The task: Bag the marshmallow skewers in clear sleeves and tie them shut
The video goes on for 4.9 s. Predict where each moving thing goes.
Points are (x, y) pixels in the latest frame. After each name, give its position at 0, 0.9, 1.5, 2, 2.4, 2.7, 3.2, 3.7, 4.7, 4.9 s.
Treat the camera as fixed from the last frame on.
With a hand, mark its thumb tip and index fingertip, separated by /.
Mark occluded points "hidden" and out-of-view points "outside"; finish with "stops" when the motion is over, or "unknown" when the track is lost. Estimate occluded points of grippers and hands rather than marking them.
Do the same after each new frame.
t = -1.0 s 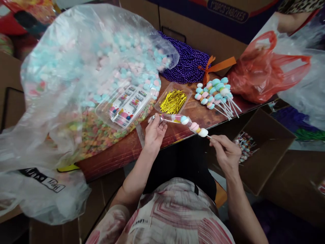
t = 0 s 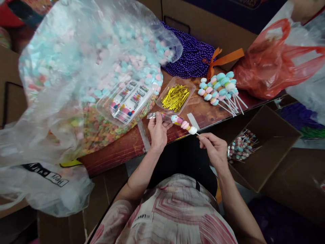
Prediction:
pastel marshmallow skewer: (185, 125) (179, 127) (175, 120) (173, 123) (168, 121) (169, 116) (165, 112) (158, 109) (155, 105) (162, 107)
clear printed sleeve: (166, 118) (166, 115) (167, 114) (163, 114) (161, 113) (167, 114) (165, 112) (158, 109) (155, 104) (162, 105)
left hand: (159, 110)/(161, 115) (168, 112)/(171, 116) (176, 118)/(178, 120) (170, 116)/(174, 120) (169, 115)/(171, 117) (176, 116)/(177, 119) (175, 118)/(177, 120) (167, 124)/(172, 120) (156, 116)/(158, 119) unknown
right hand: (200, 136)/(198, 141) (191, 138)/(191, 146) (185, 132)/(182, 140) (185, 135)/(184, 142) (180, 134)/(178, 140) (178, 132)/(177, 138) (178, 136)/(176, 143) (169, 123)/(170, 135) (177, 96)/(174, 97) (164, 121)/(165, 124)

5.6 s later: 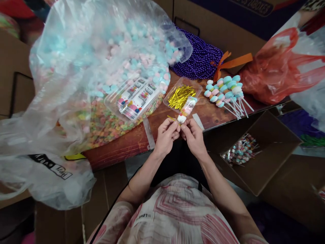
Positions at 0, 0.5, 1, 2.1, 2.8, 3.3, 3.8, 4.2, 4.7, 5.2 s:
pastel marshmallow skewer: (187, 111) (190, 114) (183, 110) (194, 122) hidden hidden hidden hidden hidden hidden
clear printed sleeve: (187, 110) (191, 113) (184, 109) (194, 121) hidden hidden hidden hidden hidden hidden
gold twist tie: (177, 122) (182, 127) (182, 126) (188, 137) hidden hidden hidden hidden hidden hidden
clear printed sleeve: hidden hidden hidden hidden hidden (181, 117) (187, 127) (179, 122) (183, 122) (178, 117)
left hand: (181, 121)/(176, 126) (185, 125)/(182, 127) (184, 122)/(179, 125) (202, 138)/(196, 139) (135, 89)/(138, 94) (179, 110)/(182, 113) (193, 122)/(187, 125) (184, 119)/(178, 120) (177, 113)/(173, 117) (170, 109)/(170, 115)
right hand: (181, 124)/(183, 129) (184, 126)/(186, 128) (185, 128)/(179, 126) (192, 145)/(189, 147) (221, 134)/(222, 133) (181, 131)/(186, 125) (196, 126)/(195, 137) (195, 125)/(195, 134) (212, 114)/(208, 125) (223, 111)/(220, 112)

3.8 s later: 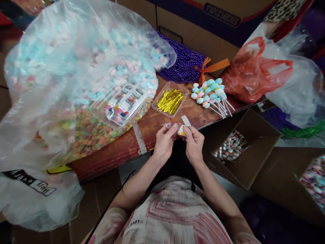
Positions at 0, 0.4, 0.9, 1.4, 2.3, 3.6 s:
pastel marshmallow skewer: hidden hidden hidden (212, 97) (184, 127) (148, 118)
clear printed sleeve: (176, 129) (168, 125) (172, 124) (168, 120) (164, 120) (146, 116)
left hand: (180, 124)/(176, 126) (172, 121)/(167, 122) (165, 116)/(162, 120) (159, 112)/(159, 118) (160, 114)/(158, 117) (158, 125)/(161, 123)
right hand: (184, 127)/(184, 137) (183, 126)/(184, 135) (199, 115)/(196, 126) (210, 111)/(207, 112) (199, 131)/(196, 133) (162, 129)/(162, 131)

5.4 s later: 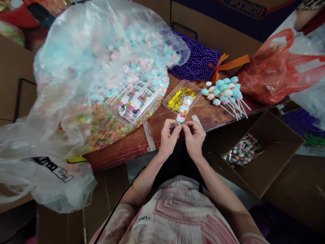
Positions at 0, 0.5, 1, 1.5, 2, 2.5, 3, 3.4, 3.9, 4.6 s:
pastel marshmallow skewer: (184, 110) (185, 115) (189, 115) (192, 113) (197, 131) (215, 128) hidden hidden hidden hidden
clear printed sleeve: (185, 108) (186, 113) (190, 114) (192, 112) (197, 131) (215, 126) hidden hidden hidden hidden
gold twist tie: (179, 125) (180, 130) (187, 130) (189, 133) (203, 134) (209, 144) hidden hidden hidden hidden
clear printed sleeve: hidden hidden hidden hidden hidden hidden hidden hidden (136, 104) (183, 126)
left hand: (181, 124)/(177, 127) (183, 125)/(179, 129) (187, 128)/(184, 129) (190, 127)/(185, 130) (190, 128)/(197, 142) (198, 133)/(195, 138) (137, 98)/(135, 96) (131, 95)/(131, 94) (145, 89)/(145, 98) (188, 121)/(184, 123)
right hand: (183, 124)/(183, 126) (181, 128)/(184, 131) (192, 130)/(186, 132) (190, 131)/(185, 131) (202, 134)/(199, 136) (208, 147)/(206, 149) (225, 137)/(227, 138) (212, 134)/(212, 133) (196, 133)/(195, 131) (196, 126)/(192, 136)

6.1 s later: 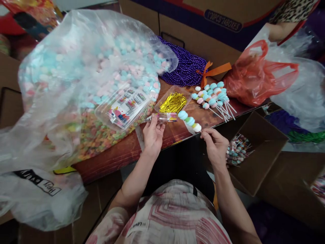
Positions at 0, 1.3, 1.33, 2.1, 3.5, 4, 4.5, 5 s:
pastel marshmallow skewer: (190, 122) (181, 131) (182, 131) (189, 123) (197, 129) (194, 133) (185, 134) (181, 132)
clear printed sleeve: (162, 118) (162, 122) (162, 122) (161, 123) (170, 124) (170, 124) (167, 124) (165, 120)
left hand: (157, 111)/(155, 115) (158, 115)/(155, 118) (158, 115)/(155, 118) (157, 115)/(156, 120) (166, 118)/(164, 122) (166, 118)/(164, 121) (167, 117)/(165, 119) (171, 121)/(171, 122)
right hand: (204, 132)/(201, 135) (198, 140)/(197, 144) (198, 140)/(197, 145) (196, 136)/(195, 138) (208, 142)/(204, 144) (208, 143)/(205, 146) (199, 143)/(197, 146) (194, 142)/(193, 147)

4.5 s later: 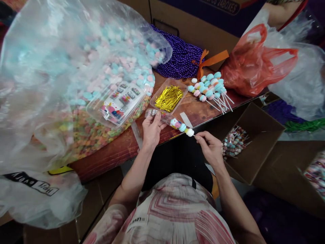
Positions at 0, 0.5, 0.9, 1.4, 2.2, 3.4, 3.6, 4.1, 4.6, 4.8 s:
pastel marshmallow skewer: (182, 127) (179, 126) (175, 126) (173, 126) (170, 125) (166, 126) (169, 126) (170, 127) (168, 123) (166, 122)
clear printed sleeve: (164, 118) (161, 114) (159, 113) (159, 115) (157, 113) (157, 110) (158, 113) (158, 118) (159, 109) (156, 109)
left hand: (162, 111)/(162, 113) (167, 114)/(167, 116) (168, 115)/(169, 116) (167, 114)/(169, 117) (163, 112)/(166, 116) (168, 117)/(169, 120) (169, 118)/(171, 121) (161, 114)/(172, 120) (172, 117)/(176, 124) (170, 116)/(177, 122)
right hand: (197, 136)/(195, 140) (192, 136)/(191, 140) (187, 137)/(186, 141) (184, 136)/(184, 142) (180, 137)/(178, 140) (176, 139)/(174, 141) (179, 137)/(176, 139) (183, 137)/(180, 140) (176, 135)/(173, 137) (176, 134)/(173, 137)

